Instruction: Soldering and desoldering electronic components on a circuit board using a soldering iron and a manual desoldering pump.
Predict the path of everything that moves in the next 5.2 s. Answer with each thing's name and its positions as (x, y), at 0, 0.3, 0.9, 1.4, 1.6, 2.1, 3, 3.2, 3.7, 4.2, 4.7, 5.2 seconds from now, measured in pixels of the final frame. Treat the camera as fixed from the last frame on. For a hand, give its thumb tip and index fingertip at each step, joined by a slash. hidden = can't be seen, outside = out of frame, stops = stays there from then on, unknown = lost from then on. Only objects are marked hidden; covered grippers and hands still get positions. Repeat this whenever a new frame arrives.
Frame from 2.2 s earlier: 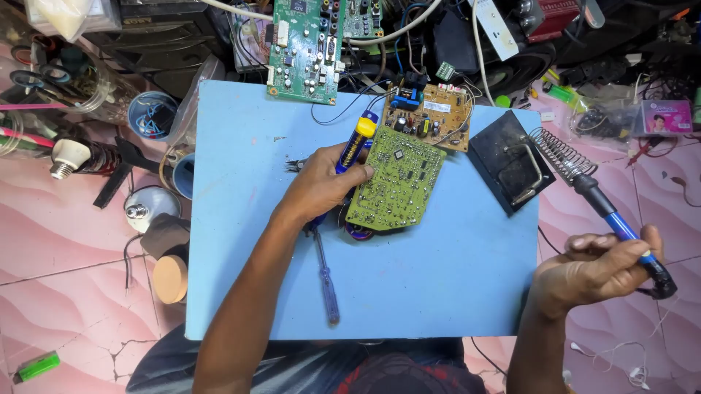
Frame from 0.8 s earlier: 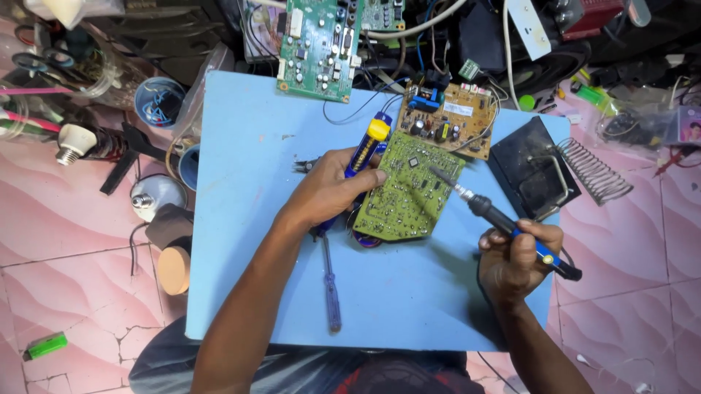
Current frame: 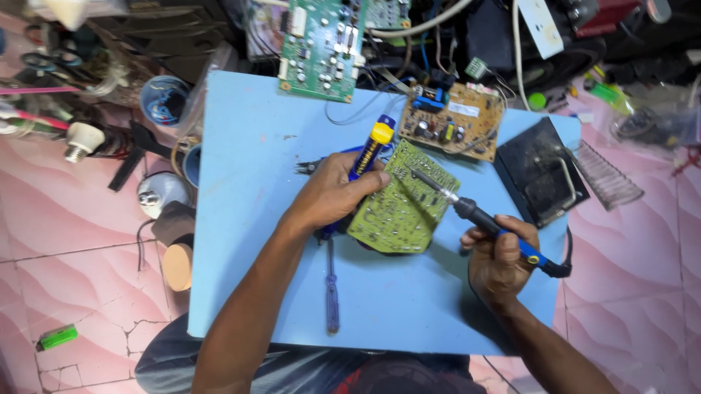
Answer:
blue and black soldering iron: (489, 223) (482, 225) (485, 230) (484, 227) (484, 228) (480, 227) (476, 224) (474, 227) (470, 237) (466, 241) stops
right hand: (515, 234)/(504, 214) (513, 241)/(491, 216) (504, 236)/(499, 225) (501, 231)/(495, 221) (501, 231)/(495, 221) (498, 229)/(491, 221) (491, 225)/(485, 217) (487, 229)/(484, 220) (473, 244)/(479, 237) (465, 248)/(471, 244) (469, 254)/(472, 249) (471, 255)/(476, 248)

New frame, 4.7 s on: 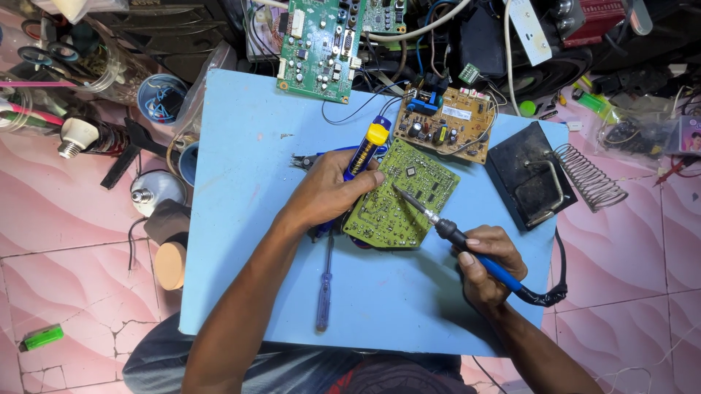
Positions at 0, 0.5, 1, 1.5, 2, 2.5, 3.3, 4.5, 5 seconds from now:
blue and black soldering iron: (462, 242) (463, 243) (468, 231) (467, 225) (464, 217) (461, 217) (464, 219) (458, 232) (456, 235)
yellow-green circuit board: (400, 196) (399, 195) (399, 195) (401, 195) (403, 195) (404, 195) (417, 192) stops
left hand: (373, 177)/(374, 181) (373, 177)/(374, 181) (370, 178)/(372, 182) (374, 179)/(374, 181) (381, 176)/(378, 179) (384, 177)/(379, 179) (393, 172)/(387, 179) (387, 168)/(384, 175) (387, 171)/(384, 176)
right hand: (465, 251)/(469, 247) (468, 252)/(472, 245) (484, 236)/(479, 227) (474, 226)/(477, 219) (466, 219)/(468, 211) (462, 220)/(463, 211) (467, 223)/(469, 214) (453, 241)/(461, 238) (450, 246)/(455, 246)

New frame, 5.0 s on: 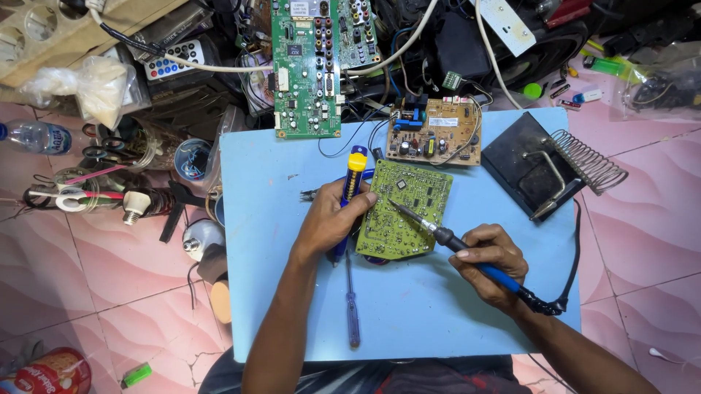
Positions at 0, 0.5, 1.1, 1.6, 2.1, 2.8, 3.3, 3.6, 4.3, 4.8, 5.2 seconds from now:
blue and black soldering iron: (460, 247) (459, 242) (465, 238) (467, 244) (471, 250) (464, 258) (466, 258) (470, 258) (467, 265) stops
blue and yellow desoldering pump: (347, 199) (346, 199) (346, 202) (348, 208) (351, 214) stops
yellow-green circuit board: (403, 210) (400, 210) (401, 213) (402, 228) stops
left hand: (373, 200)/(374, 203) (371, 201)/(372, 205) (368, 203)/(371, 206) (369, 213)/(363, 226) (365, 221)/(366, 225) (360, 220)/(367, 219) (362, 219)/(368, 216) (363, 223)/(369, 219) (363, 225)/(367, 225) stops
right hand: (457, 258)/(460, 259) (460, 253)/(468, 242) (471, 247)/(473, 234) (477, 245)/(474, 238) (480, 252)/(479, 245) (464, 263)/(470, 258) (468, 262)/(472, 255) (476, 263)/(479, 256) (471, 273)/(473, 265) (462, 271)/(466, 265) (463, 270)/(466, 264)

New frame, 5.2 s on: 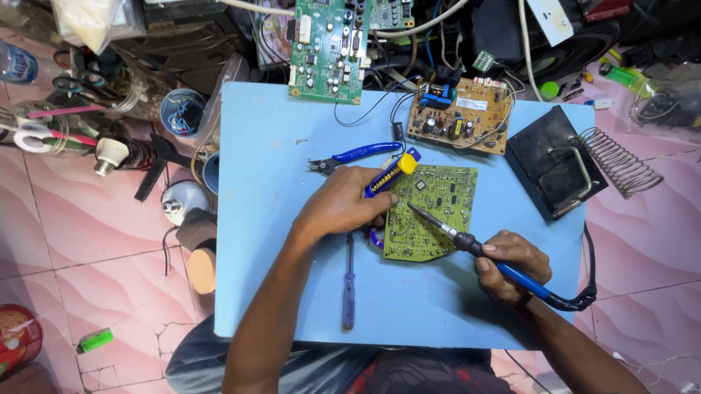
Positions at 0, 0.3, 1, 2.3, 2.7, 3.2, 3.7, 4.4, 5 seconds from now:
blue and black soldering iron: (481, 252) (483, 252) (478, 242) (485, 255) (479, 257) (502, 243) (508, 253) (509, 251) (506, 240)
blue and yellow desoldering pump: (377, 185) (376, 185) (380, 181) (393, 179) (387, 181) stops
yellow-green circuit board: (429, 212) (428, 212) (433, 206) (446, 205) (441, 206) (438, 206) (436, 209) stops
left hand: (387, 201)/(388, 202) (384, 200)/(387, 202) (392, 194)/(394, 197) (405, 194)/(406, 191) (398, 194)/(401, 194) (393, 190)/(399, 184) (393, 191)/(397, 173) (396, 193)/(400, 184) (397, 190)/(400, 180)
right hand: (480, 257)/(485, 251) (484, 256)/(489, 249) (480, 245)/(485, 240) (478, 260)/(478, 261) (477, 264)/(470, 259) (510, 251)/(505, 239) (515, 244)/(506, 265) (515, 254)/(517, 245) (513, 240)/(509, 233)

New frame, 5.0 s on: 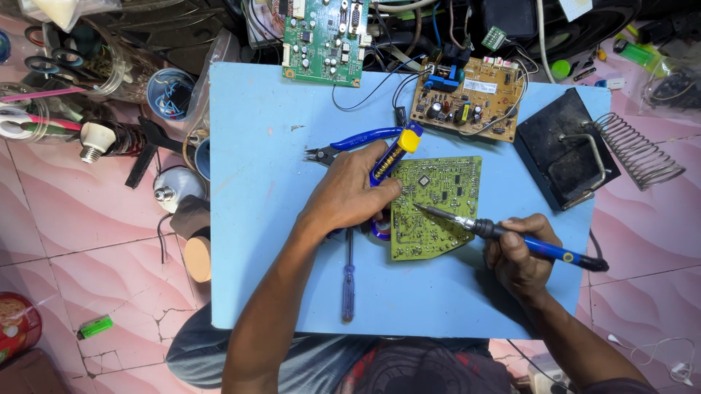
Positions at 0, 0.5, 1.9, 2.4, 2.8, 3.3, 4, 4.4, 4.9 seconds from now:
blue and black soldering iron: (504, 233) (502, 233) (506, 237) (505, 237) (504, 229) (503, 230) (492, 256) (488, 260) (491, 252)
right hand: (510, 234)/(507, 226) (505, 233)/(505, 225) (506, 236)/(508, 230) (508, 235)/(507, 229) (512, 227)/(506, 222) (511, 228)/(506, 223) (482, 258)/(488, 256) (477, 269)/(478, 268) (487, 255)/(489, 247)

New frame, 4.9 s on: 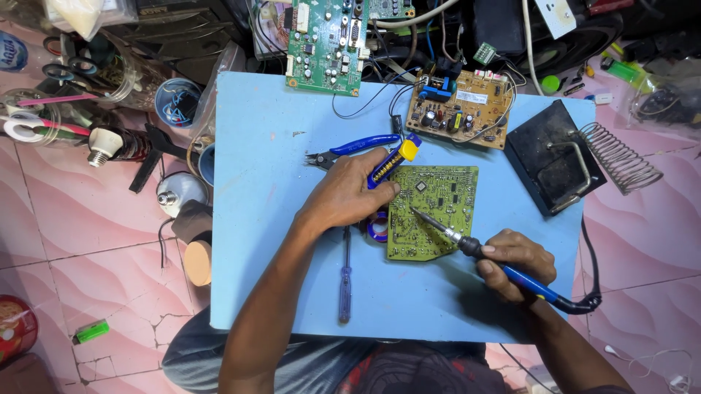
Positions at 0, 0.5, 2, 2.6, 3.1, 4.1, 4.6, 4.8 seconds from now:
blue and black soldering iron: (486, 257) (498, 241) (517, 231) (519, 231) (512, 229) (505, 230) stops
blue and yellow desoldering pump: (380, 173) (381, 172) (375, 167) (369, 188) (354, 151) (375, 167) stops
left hand: (388, 186)/(394, 174) (388, 187)/(392, 169) (384, 203)/(384, 183) (368, 224)/(369, 208) (374, 181)/(372, 174) (382, 190)/(381, 184) stops
right hand: (483, 260)/(484, 252) (504, 237)/(495, 232) (506, 222)/(507, 213) (511, 229)/(510, 214) (505, 229)/(505, 214) (500, 223)/(497, 216) (496, 219)/(493, 215) (495, 219)/(492, 214)

